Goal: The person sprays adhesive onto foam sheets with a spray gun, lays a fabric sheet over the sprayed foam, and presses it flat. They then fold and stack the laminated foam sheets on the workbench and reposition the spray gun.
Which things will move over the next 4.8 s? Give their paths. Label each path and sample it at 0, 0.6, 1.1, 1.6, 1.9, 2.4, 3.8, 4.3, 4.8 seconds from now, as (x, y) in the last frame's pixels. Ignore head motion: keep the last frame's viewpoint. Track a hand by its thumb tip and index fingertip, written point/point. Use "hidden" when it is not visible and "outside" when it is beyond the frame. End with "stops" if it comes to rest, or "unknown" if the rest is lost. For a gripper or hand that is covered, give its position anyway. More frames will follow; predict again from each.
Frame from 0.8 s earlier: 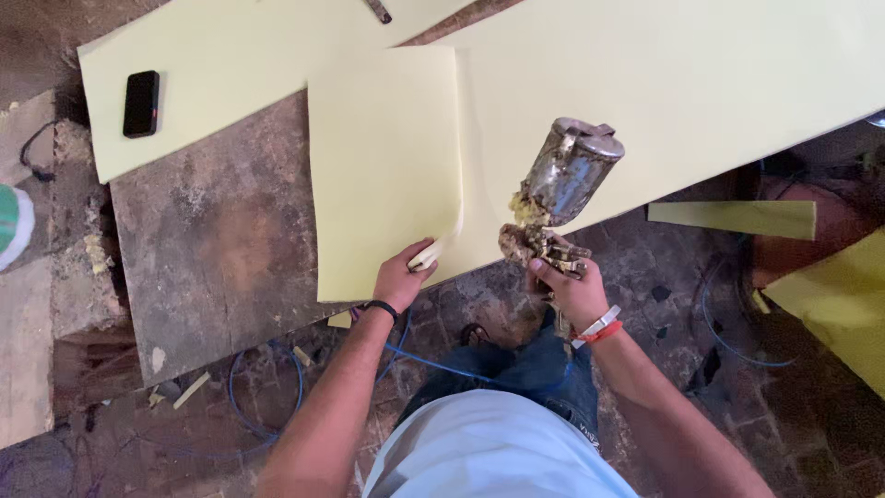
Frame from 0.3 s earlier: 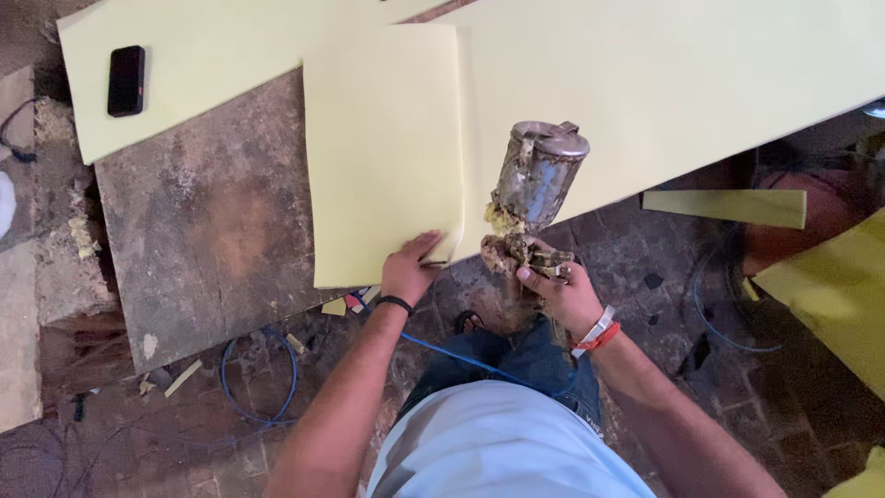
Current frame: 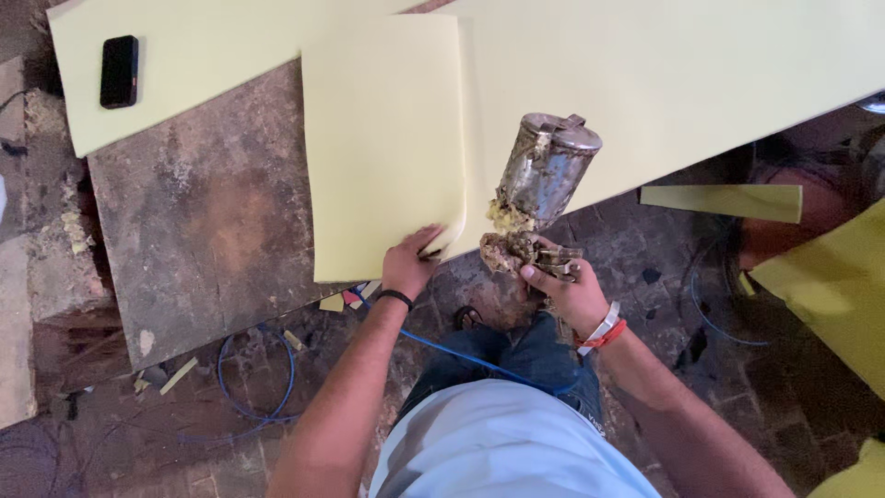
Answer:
metal spray gun with blue hose: (536, 198) (584, 176) (587, 152) (484, 86) (410, 106) (361, 173) (111, 188) (79, 211) (72, 208)
long pale yellow foam sheet with seam: (581, 90) (584, 76) (602, 61) (430, 69) (369, 133) (372, 162) (316, 210) stops
left hand: (436, 255)/(440, 227) (429, 268)/(431, 227) (338, 191)/(317, 210) (124, 180)/(114, 188) (95, 262)/(74, 256) (166, 263)/(120, 248) (204, 313)/(209, 306) (224, 324)/(228, 311) (214, 332)/(219, 316)
right hand: (526, 270)/(522, 241) (558, 241)/(559, 215) (564, 224)/(572, 196) (482, 163)/(478, 145) (419, 182)/(418, 167) (367, 242)/(375, 216) (131, 232)/(166, 228) (105, 253)/(139, 236) (97, 251)/(136, 227)

